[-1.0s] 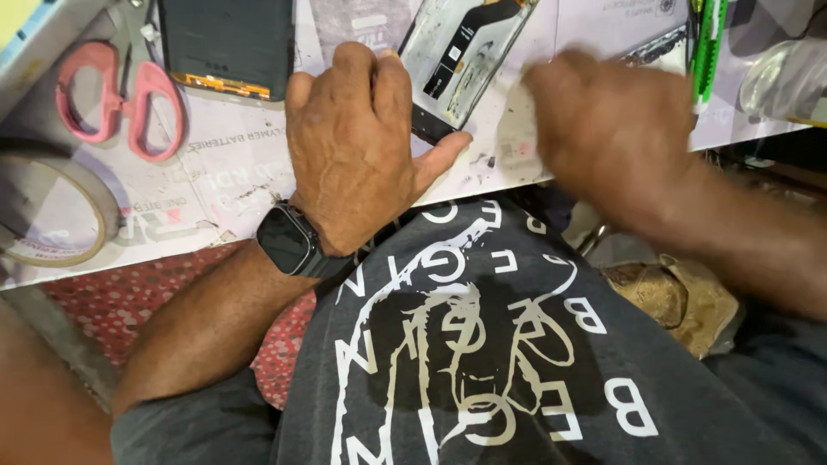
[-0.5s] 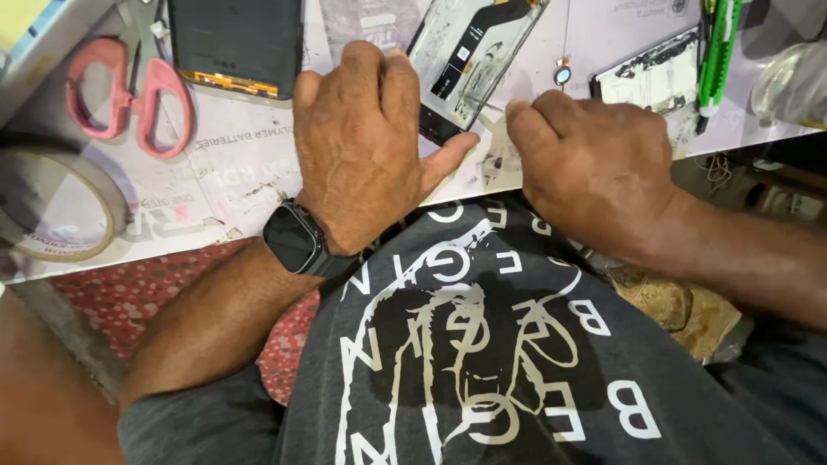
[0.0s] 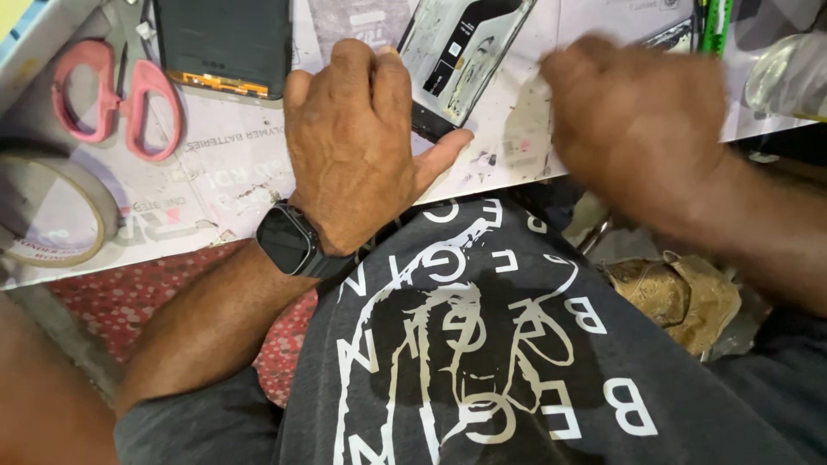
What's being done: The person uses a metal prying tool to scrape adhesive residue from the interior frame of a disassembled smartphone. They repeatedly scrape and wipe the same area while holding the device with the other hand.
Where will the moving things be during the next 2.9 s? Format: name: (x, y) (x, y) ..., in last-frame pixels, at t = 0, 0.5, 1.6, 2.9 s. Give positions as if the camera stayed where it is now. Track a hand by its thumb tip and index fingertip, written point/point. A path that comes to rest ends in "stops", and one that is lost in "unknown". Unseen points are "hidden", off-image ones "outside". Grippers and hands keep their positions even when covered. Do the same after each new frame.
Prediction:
thin metal prying tool: (522, 61) (501, 100) hidden hidden
left hand: (458, 142)/(392, 58) (463, 140)/(395, 57) (462, 140)/(393, 59) (461, 141)/(392, 77)
right hand: (564, 80)/(565, 84) (545, 108)/(535, 106) (565, 81)/(569, 77) outside

